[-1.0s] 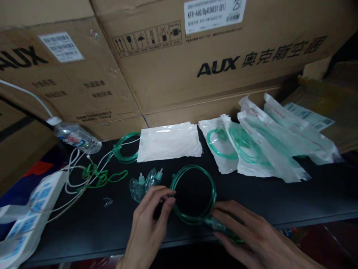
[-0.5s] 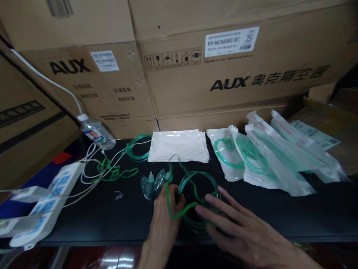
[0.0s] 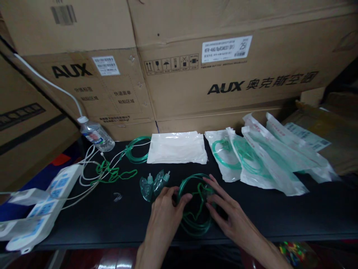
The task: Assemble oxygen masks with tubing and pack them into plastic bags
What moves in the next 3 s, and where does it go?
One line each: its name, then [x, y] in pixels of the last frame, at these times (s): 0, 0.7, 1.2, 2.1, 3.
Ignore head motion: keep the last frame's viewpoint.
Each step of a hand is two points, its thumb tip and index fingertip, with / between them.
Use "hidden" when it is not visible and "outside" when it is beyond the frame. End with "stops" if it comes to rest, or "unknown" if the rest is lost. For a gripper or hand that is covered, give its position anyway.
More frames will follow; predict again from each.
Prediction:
oxygen mask with coiled green tubing: [195, 204] [202, 206] [202, 200] [211, 197] [220, 189]
left hand: [184, 193]/[181, 190] [190, 201]/[192, 196] [189, 188]/[194, 192] [197, 194]/[203, 186] [160, 152]/[163, 152]
right hand: [210, 204]/[205, 205] [205, 196]/[211, 175] [209, 191]/[207, 176] [205, 184]/[201, 178] [212, 180]/[205, 182]

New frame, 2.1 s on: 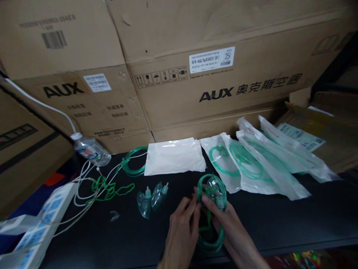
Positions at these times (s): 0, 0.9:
oxygen mask with coiled green tubing: [211, 209] [220, 200]
left hand: [197, 206]/[203, 197] [156, 164]/[160, 163]
right hand: [204, 196]/[200, 189] [210, 192]/[204, 193]

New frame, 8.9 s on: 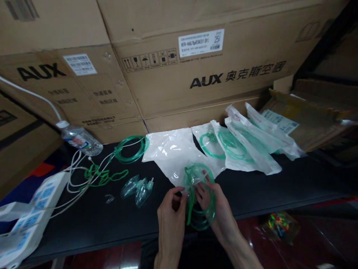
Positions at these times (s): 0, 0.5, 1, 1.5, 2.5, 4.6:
oxygen mask with coiled green tubing: [200, 196] [197, 192] [190, 175] [184, 175] [191, 168] [191, 168]
white and clear plastic pouch: [187, 170] [186, 172] [188, 166] [181, 163] [197, 176] [254, 110]
left hand: [186, 192]/[183, 191] [187, 202]/[190, 206] [210, 189]/[216, 188] [194, 171]/[199, 170] [174, 187]/[165, 180] [186, 214]/[190, 213]
right hand: [204, 181]/[201, 169] [211, 177]/[213, 170] [206, 181]/[203, 174] [193, 200]/[189, 185] [232, 195]/[231, 188] unknown

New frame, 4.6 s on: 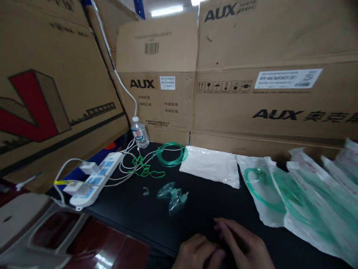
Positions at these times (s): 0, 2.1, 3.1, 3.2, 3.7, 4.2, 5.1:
translucent green oxygen mask: [178, 202] [210, 236] [221, 235] [221, 228] [222, 227] [223, 233] [230, 234]
small metal nose clip: hidden [151, 190] [199, 223] [201, 223] [214, 241] [202, 215] [210, 226]
left hand: [221, 252]/[223, 254] [153, 193]/[154, 185] [205, 226]/[203, 217] [207, 229]/[205, 220] [219, 244]/[219, 237] [207, 219]/[200, 209] [214, 224]/[211, 223]

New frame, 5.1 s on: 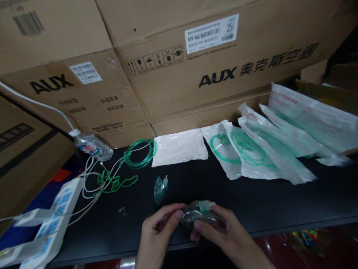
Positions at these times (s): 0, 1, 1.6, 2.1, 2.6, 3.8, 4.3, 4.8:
translucent green oxygen mask: [198, 214] [201, 216] [204, 218] [205, 222] [204, 226] [197, 234] [196, 239] [203, 257]
small metal nose clip: [182, 214] hidden hidden hidden hidden [188, 223] [187, 229] [193, 242]
left hand: [184, 212]/[185, 209] [187, 215]/[184, 212] [188, 217]/[188, 216] [190, 220]/[188, 220] [190, 226]/[189, 220] [185, 224]/[177, 222] [186, 233]/[178, 231] [192, 247]/[181, 245]
right hand: [194, 222]/[189, 218] [189, 220]/[188, 220] [192, 218]/[191, 221] [194, 221]/[194, 228] [194, 231]/[193, 239] unknown

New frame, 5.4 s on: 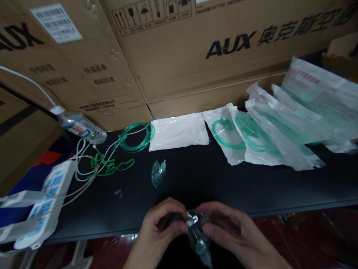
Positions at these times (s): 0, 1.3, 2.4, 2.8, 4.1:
translucent green oxygen mask: [199, 236] [200, 224] [198, 234] [195, 230] [192, 229]
small metal nose clip: [192, 220] [200, 226] [200, 230] [196, 227] hidden
left hand: [190, 222]/[189, 221] [198, 226]/[198, 217] [198, 227]/[198, 222] [193, 223]/[194, 215] [194, 261]/[189, 200]
right hand: [202, 229]/[195, 217] [207, 237]/[208, 243] [201, 240]/[199, 232] [200, 230]/[199, 233] [198, 234]/[194, 242]

